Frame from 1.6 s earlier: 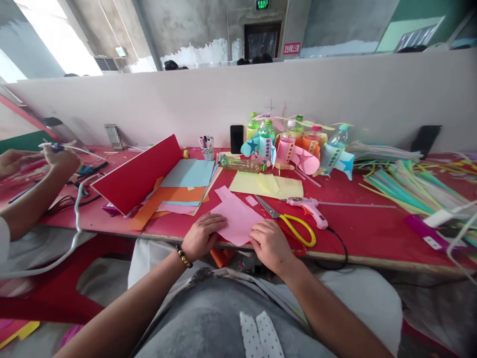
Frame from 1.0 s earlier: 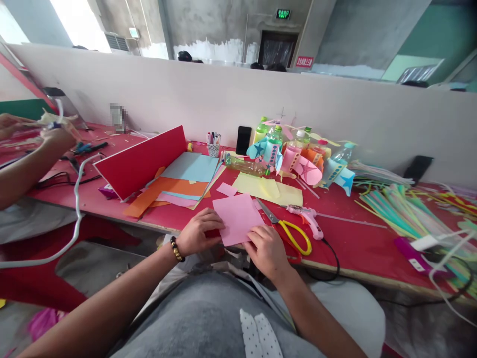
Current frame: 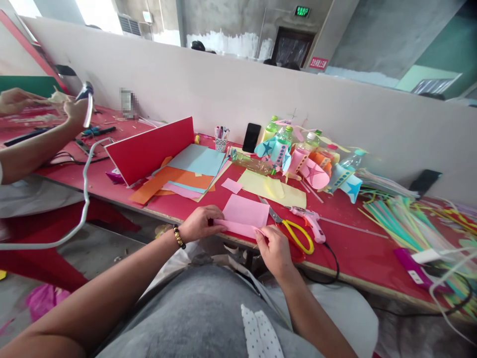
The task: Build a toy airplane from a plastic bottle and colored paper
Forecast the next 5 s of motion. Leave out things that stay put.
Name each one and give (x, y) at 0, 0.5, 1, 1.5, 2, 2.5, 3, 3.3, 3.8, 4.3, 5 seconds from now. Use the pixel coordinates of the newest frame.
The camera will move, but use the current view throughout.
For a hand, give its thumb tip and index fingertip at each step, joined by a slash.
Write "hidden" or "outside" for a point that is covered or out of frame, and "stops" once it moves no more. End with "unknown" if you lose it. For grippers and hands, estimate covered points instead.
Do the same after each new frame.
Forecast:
large pink paper sheet: (244, 217) (246, 217) (245, 218) (232, 209) (233, 208) (238, 212) stops
left hand: (226, 229)/(225, 225) (226, 221)/(223, 221) (225, 223)/(224, 218) (225, 227)/(226, 229) (227, 230)/(231, 229) (223, 224)/(224, 222) (216, 212)/(209, 215) (217, 212)/(206, 214) (217, 212)/(206, 214) (217, 211)/(205, 214) (216, 210)/(209, 208)
right hand: (257, 230)/(259, 241) (257, 232)/(260, 241) (256, 234)/(258, 239) (252, 237)/(249, 223) (245, 241)/(243, 234) (257, 234)/(253, 239) (255, 225)/(257, 233) (255, 225)/(257, 231) (254, 226)/(257, 230) (255, 226)/(257, 231) (256, 226)/(257, 227)

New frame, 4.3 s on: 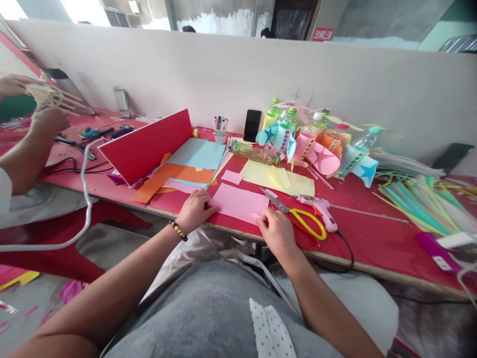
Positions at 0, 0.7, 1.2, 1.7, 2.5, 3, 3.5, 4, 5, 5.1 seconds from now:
left hand: (219, 205)/(207, 210) (218, 205)/(211, 203) (238, 236)/(247, 217) (227, 213)/(231, 198) (217, 203)/(220, 195) (216, 203)/(220, 197) (217, 203)/(221, 198) (216, 203)/(222, 197) (233, 233)/(243, 217) (233, 234)/(243, 217)
right hand: (260, 218)/(263, 223) (261, 218)/(262, 219) (262, 219)/(261, 219) (262, 219)/(259, 219) (261, 219)/(260, 220) (261, 219)/(260, 219) (261, 218)/(259, 216) (262, 218)/(260, 211) (262, 217)/(259, 219) (263, 217)/(259, 219)

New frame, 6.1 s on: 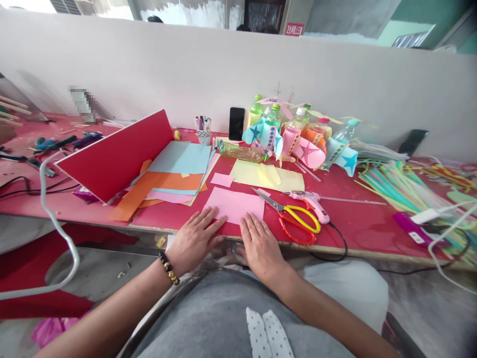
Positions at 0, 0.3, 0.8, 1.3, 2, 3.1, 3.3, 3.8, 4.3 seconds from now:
large pink paper sheet: (235, 207) (235, 207) (229, 228) (241, 239) (236, 239) (260, 177) (263, 179) (276, 167) (276, 169)
left hand: (221, 237)/(225, 217) (212, 232)/(215, 214) (197, 241)/(207, 232) (203, 252)/(205, 246) (212, 251)/(207, 260) (243, 193)/(235, 200) (244, 192)/(238, 198) (292, 188)/(281, 194) (279, 184)/(269, 194)
right hand: (239, 245)/(240, 219) (250, 247)/(251, 222) (263, 258)/(263, 243) (257, 248)/(253, 244) (260, 253)/(262, 262) (286, 187)/(285, 198) (289, 190)/(286, 199) (298, 186)/(291, 194) (291, 189)/(287, 199)

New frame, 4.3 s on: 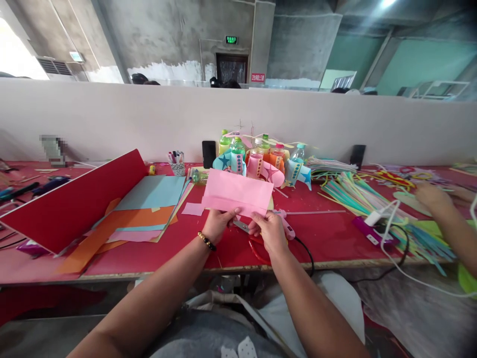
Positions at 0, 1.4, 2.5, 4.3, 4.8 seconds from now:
large pink paper sheet: (237, 194) (243, 200) (202, 196) (190, 182) (190, 182)
left hand: (240, 208)/(234, 218) (227, 217)/(227, 214) (208, 199)/(207, 201) (200, 197)/(200, 198) (200, 196)/(200, 198)
right hand: (251, 211)/(252, 221) (272, 207)/(268, 216) (260, 239)/(258, 229) unknown

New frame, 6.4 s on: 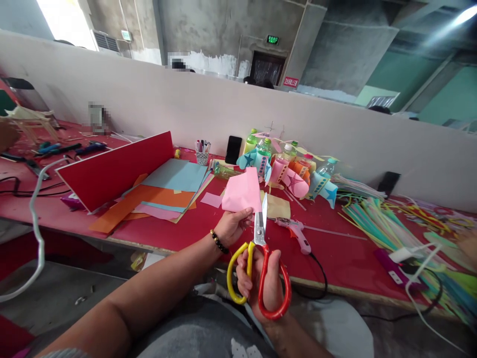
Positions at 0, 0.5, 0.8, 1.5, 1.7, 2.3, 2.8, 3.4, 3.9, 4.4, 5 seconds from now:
large pink paper sheet: (242, 192) (248, 191) (249, 193) (249, 192) (246, 191) (231, 232) (240, 235) (240, 236) (239, 242) (239, 248) (238, 253)
scissors with red and yellow handles: (259, 246) (263, 245) (264, 246) (265, 246) (265, 247) (255, 269) (265, 283) (264, 278) (262, 277) stops
left hand: (254, 210)/(249, 209) (256, 215)/(251, 214) (259, 218)/(252, 217) (258, 219)/(251, 218) (256, 220)/(250, 219) (233, 232)/(237, 215) (250, 252)/(250, 230) (249, 254)/(251, 231) (247, 262)/(252, 238) (244, 271)/(253, 246) (242, 280)/(253, 253)
right hand: (277, 248)/(246, 260) (280, 249)/(250, 260) (283, 249)/(251, 259) (281, 250)/(252, 259) (281, 250)/(251, 259) (269, 263)/(248, 288) (285, 279)/(257, 304) (282, 275)/(259, 303) (281, 274)/(256, 302) (280, 272)/(255, 296) (280, 269)/(257, 292)

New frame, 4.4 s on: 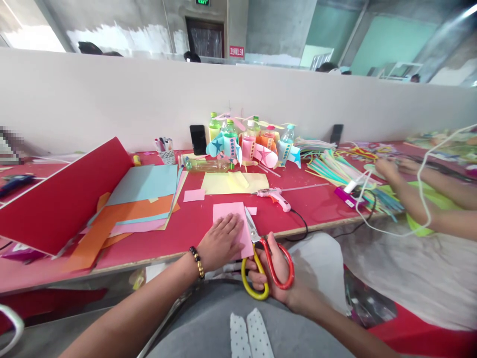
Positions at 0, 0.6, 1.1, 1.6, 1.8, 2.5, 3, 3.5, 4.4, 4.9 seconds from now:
large pink paper sheet: (233, 229) (233, 233) (221, 224) (207, 218) (206, 220) (204, 226) (205, 226) (209, 233) stops
scissors with red and yellow handles: (258, 243) (256, 240) (272, 238) (316, 212) (313, 212) (305, 200) (301, 198) stops
small pink paper strip: (195, 195) (195, 195) (195, 195) (195, 195) (195, 195) (195, 195) (195, 195) (195, 195) (220, 178) (215, 185)
left hand: (242, 245)/(244, 222) (242, 252)/(245, 228) (234, 254)/(231, 217) (219, 242)/(218, 218) (221, 242)/(220, 219) (217, 240)/(219, 226) (215, 236)/(221, 234) (210, 201)/(214, 201) (215, 186)/(209, 190) (211, 182)/(208, 188)
right hand: (271, 233)/(256, 259) (269, 230)/(256, 255) (278, 238)/(278, 254) (312, 216)/(321, 219) (310, 218)/(319, 221) (306, 206)/(312, 203) (252, 223)/(252, 219) (222, 195)/(219, 207) (214, 181)/(215, 186) (212, 189)/(211, 189)

